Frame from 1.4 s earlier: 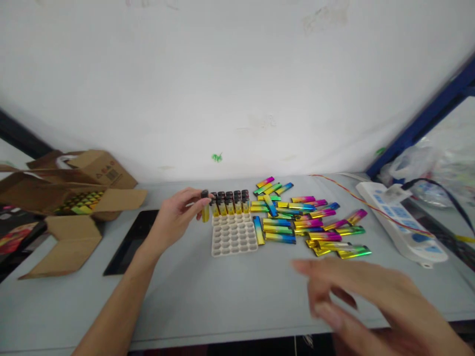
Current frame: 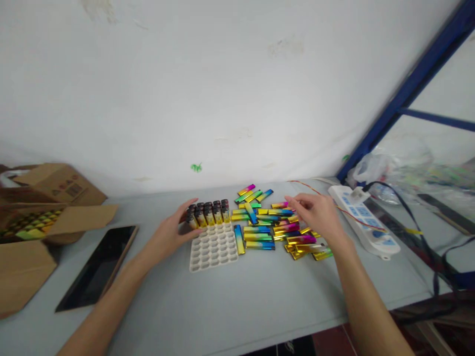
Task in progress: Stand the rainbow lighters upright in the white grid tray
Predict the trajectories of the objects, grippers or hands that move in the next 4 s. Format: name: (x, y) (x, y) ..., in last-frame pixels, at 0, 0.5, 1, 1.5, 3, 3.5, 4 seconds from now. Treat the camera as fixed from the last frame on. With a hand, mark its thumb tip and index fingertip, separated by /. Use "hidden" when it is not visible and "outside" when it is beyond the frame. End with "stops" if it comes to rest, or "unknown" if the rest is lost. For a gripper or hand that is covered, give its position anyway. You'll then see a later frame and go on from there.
gold rainbow lighter: hidden hidden hidden hidden (288, 225) (229, 234) (219, 228)
magenta-gold rainbow lighter: (301, 239) (301, 239) (293, 251) (287, 255) (281, 261) stops
left hand: (205, 228)/(195, 199) (208, 229)/(195, 197) (208, 228)/(192, 196) (208, 232)/(193, 197) (199, 221)/(182, 184) (230, 237)/(234, 239) (228, 237)/(230, 230)
right hand: (286, 198)/(292, 212) (302, 241)/(296, 236) (299, 254)/(291, 249) (292, 263)/(282, 256) (294, 230)/(291, 225) (232, 232)/(235, 222) (265, 204)/(260, 206)

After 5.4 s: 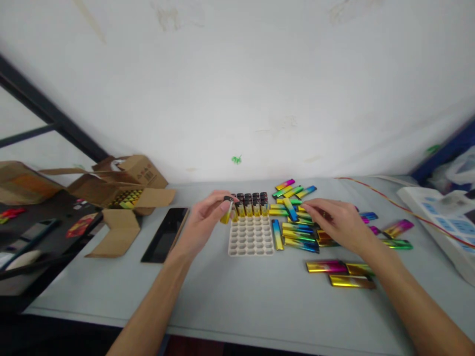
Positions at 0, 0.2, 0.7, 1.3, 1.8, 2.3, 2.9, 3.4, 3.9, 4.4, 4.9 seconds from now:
gold rainbow lighter: (227, 211) (233, 208) (244, 212) stops
gold rainbow lighter: (350, 282) (350, 282) (350, 282) (350, 277) (298, 255) (256, 226) (251, 230) (249, 221) (238, 203) (250, 208) (245, 210)
left hand: (230, 202)/(236, 203) (239, 210)/(241, 202) (242, 214)/(245, 209) (241, 211)/(244, 201) (293, 266)/(298, 250) (271, 230)/(266, 233) (264, 227)/(250, 242) (261, 221)/(252, 231) (245, 188)/(245, 197) (257, 210)/(255, 206) (254, 207)/(253, 205)
right hand: (306, 209)/(301, 211) (306, 209)/(302, 211) (316, 201)/(310, 203) (371, 290)/(357, 275) (312, 264)/(306, 251) (298, 205)/(296, 207) (300, 210)/(298, 213) (299, 211)/(297, 215) (300, 210)/(302, 218) (303, 208)/(305, 218) (326, 193)/(322, 198)

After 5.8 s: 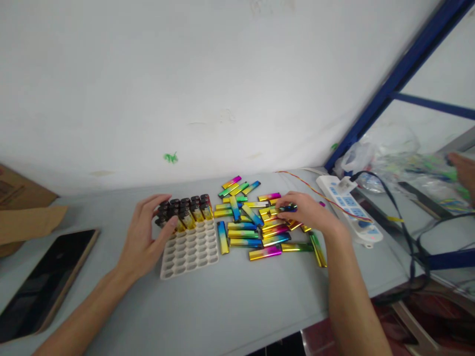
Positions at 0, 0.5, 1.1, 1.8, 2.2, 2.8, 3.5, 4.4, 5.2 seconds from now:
gold rainbow lighter: (256, 205) (256, 204) (245, 200) (196, 235) (181, 240) (183, 237) (195, 217) stops
left hand: (175, 217)/(171, 196) (170, 218)/(169, 198) (191, 238)/(195, 228) (203, 241)/(196, 239) (183, 219)/(187, 249) (183, 219)/(196, 234) (202, 220)/(202, 215) (201, 224)/(200, 194) (190, 223)/(176, 186)
right hand: (279, 214)/(276, 210) (259, 205)/(259, 205) (252, 197)/(250, 199) (246, 198)/(243, 201) (233, 213)/(231, 218) (232, 216)/(228, 218) (240, 211)/(235, 210) (277, 185)/(272, 188) (333, 170)/(325, 167)

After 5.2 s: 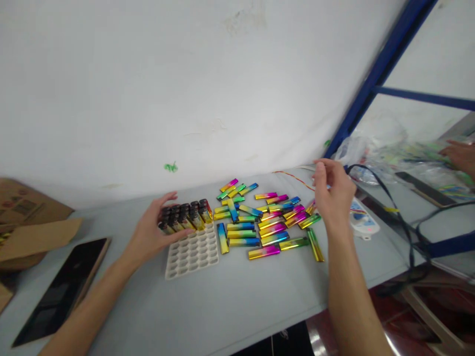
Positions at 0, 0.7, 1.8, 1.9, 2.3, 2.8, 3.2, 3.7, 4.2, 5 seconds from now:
gold rainbow lighter: hidden hidden (268, 224) (269, 222) (263, 218) (206, 237) (196, 238) (184, 243) (182, 239) (193, 221)
left hand: (192, 226)/(177, 193) (193, 234)/(167, 191) (194, 233)/(169, 193) (194, 234)/(169, 193) (185, 230)/(152, 189) (208, 244)/(213, 237) (203, 240)/(202, 244) (199, 232)/(184, 253) (198, 230)/(185, 251) (193, 219)/(194, 219)
right hand: (319, 167)/(314, 165) (277, 228)/(274, 209) (280, 221)/(274, 217) (277, 220)/(272, 218) (271, 219)/(269, 216) (200, 229)/(213, 229) (232, 198)/(236, 199) (238, 201)/(240, 204) (237, 202)/(240, 209) (236, 203)/(240, 211)

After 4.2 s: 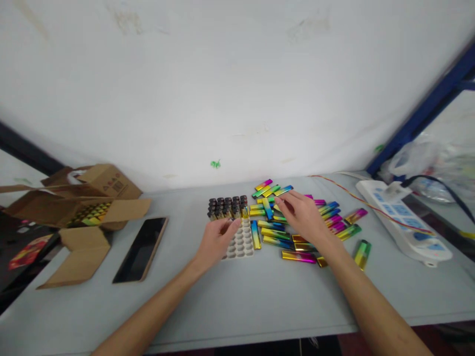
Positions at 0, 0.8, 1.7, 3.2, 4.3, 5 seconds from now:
gold rainbow lighter: (226, 226) (238, 211) (243, 210) (245, 214) stops
left hand: (240, 221)/(227, 237) (242, 209)/(239, 211) (249, 213)/(252, 210) (228, 226)/(223, 199) (210, 213)/(211, 201) (209, 217)/(211, 208)
right hand: (276, 200)/(278, 208) (275, 201)/(277, 209) (275, 201)/(277, 209) (271, 209)/(270, 204) (278, 207)/(278, 207) (276, 202)/(273, 198)

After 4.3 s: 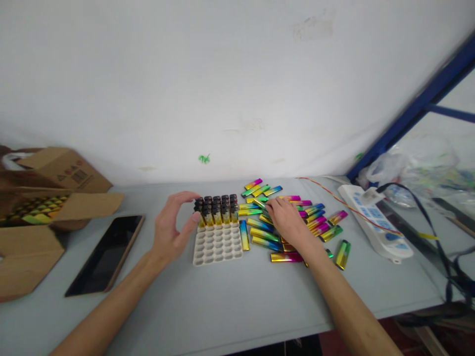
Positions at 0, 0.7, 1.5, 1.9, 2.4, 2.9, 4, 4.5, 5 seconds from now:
green-gold rainbow lighter: (260, 203) (256, 199) (232, 232) (218, 226) (203, 229) (195, 223) (201, 220) (196, 224) (196, 224)
blue-gold rainbow lighter: (272, 191) (272, 191) (272, 191) (272, 191) (272, 191) (272, 191) (272, 191) (272, 189) (259, 205)
left hand: (197, 213)/(198, 200) (194, 217)/(198, 207) (236, 238)/(237, 242) (226, 228)/(224, 233) (209, 217)/(203, 239) (200, 208)/(206, 217) (199, 228)/(204, 214) (195, 224)/(194, 202) (224, 230)/(230, 232)
right hand: (266, 207)/(266, 208) (264, 202)/(261, 198) (239, 232)/(236, 218) (255, 213)/(256, 216) (252, 216)/(255, 222) (251, 218)/(252, 223) (269, 200)/(268, 204) (276, 195)/(272, 190) (260, 209)/(257, 204)

